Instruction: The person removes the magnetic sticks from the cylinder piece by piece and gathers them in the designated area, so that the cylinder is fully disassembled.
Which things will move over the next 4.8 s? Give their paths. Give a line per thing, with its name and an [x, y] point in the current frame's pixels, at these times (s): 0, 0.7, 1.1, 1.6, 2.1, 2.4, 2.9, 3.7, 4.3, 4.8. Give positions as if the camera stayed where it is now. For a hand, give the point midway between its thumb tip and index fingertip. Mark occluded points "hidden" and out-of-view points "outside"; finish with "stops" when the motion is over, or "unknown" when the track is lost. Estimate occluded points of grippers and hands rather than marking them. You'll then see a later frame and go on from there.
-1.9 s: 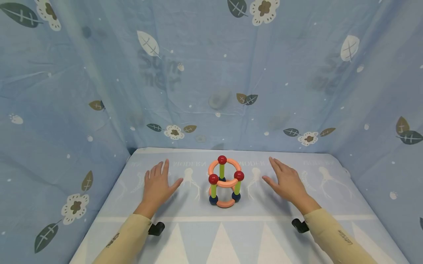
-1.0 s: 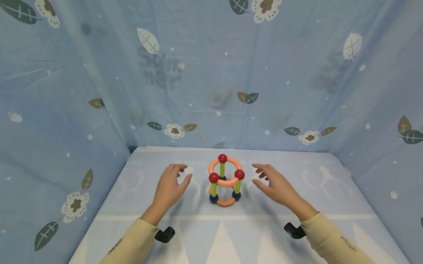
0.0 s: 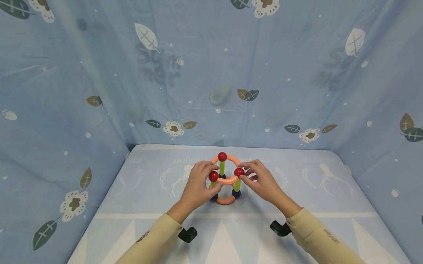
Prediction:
left hand: [219, 176] [230, 180] [232, 181] [232, 182] [232, 184] [229, 184] [228, 185] [227, 183] [217, 172] [202, 169]

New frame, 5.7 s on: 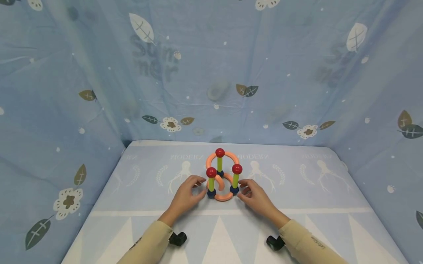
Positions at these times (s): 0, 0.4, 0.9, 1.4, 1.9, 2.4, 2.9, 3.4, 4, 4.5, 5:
orange curved magnetic stick: [220, 181] [220, 181] [221, 181] [229, 180] [235, 179] stops
orange curved magnetic stick: [210, 159] [210, 159] [210, 159] [212, 165] [215, 167] [218, 168] [219, 167] [219, 162] stops
left hand: [204, 187] [208, 193] [210, 194] [216, 197] [222, 197] [225, 197] [225, 196] [216, 188] [204, 170] [221, 172] [229, 175]
right hand: [236, 189] [234, 190] [234, 189] [238, 184] [240, 179] [240, 177] [240, 177] [242, 179] [242, 178] [236, 176] [234, 177]

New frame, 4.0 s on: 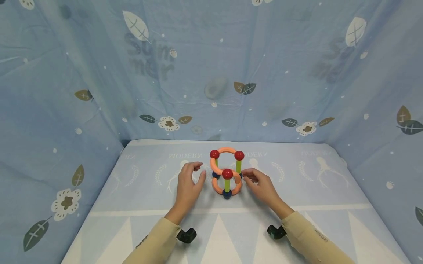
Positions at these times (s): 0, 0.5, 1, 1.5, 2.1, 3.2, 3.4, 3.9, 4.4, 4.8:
orange curved magnetic stick: [237, 177] [236, 176] [236, 175] [236, 176] [236, 177] [239, 177] [244, 176] [256, 174] [264, 173] [267, 173]
left hand: [202, 168] [219, 170] [227, 173] stops
right hand: [241, 176] [235, 175] [233, 176] [233, 177] [234, 177] [237, 176] [240, 175] [252, 174] [261, 174] [264, 173]

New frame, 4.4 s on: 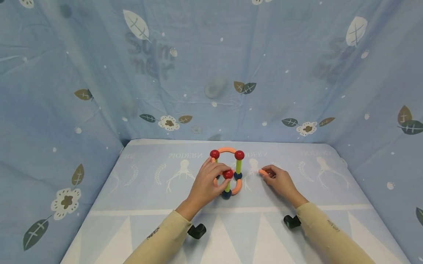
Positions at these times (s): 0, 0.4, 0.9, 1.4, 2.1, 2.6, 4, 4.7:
orange curved magnetic stick: [213, 161] [213, 161] [213, 161] [213, 161] [213, 161] [213, 161] [213, 166] [216, 171]
left hand: [229, 176] [229, 175] [229, 175] [229, 175] [215, 167] [207, 170] [213, 174] [212, 177]
right hand: [261, 174] [264, 173] [265, 173] [266, 171] [260, 173] [253, 178] [236, 183] [236, 181]

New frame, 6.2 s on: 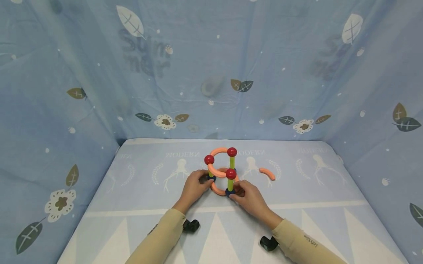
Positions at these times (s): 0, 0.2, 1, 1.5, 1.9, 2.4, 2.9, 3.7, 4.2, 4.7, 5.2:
orange curved magnetic stick: [216, 172] [217, 172] [220, 172] [223, 172] [226, 172] [230, 172] stops
left hand: [210, 177] [210, 177] [211, 179] [213, 180] [214, 181] [216, 183] [217, 184] [210, 176] [213, 169] [227, 171] [233, 173]
right hand: [229, 193] [229, 193] [231, 191] [234, 188] [236, 186] [240, 183] [241, 183] [243, 178] [245, 168] [241, 163] [241, 163]

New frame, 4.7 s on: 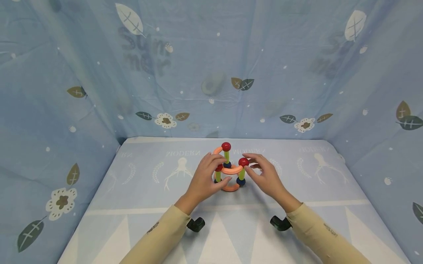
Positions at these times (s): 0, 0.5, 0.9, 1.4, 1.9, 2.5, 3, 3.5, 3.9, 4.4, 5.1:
left hand: [228, 170] [233, 172] [236, 173] [235, 173] [234, 174] [232, 175] [233, 174] [229, 168] [224, 165] [220, 164] [220, 166]

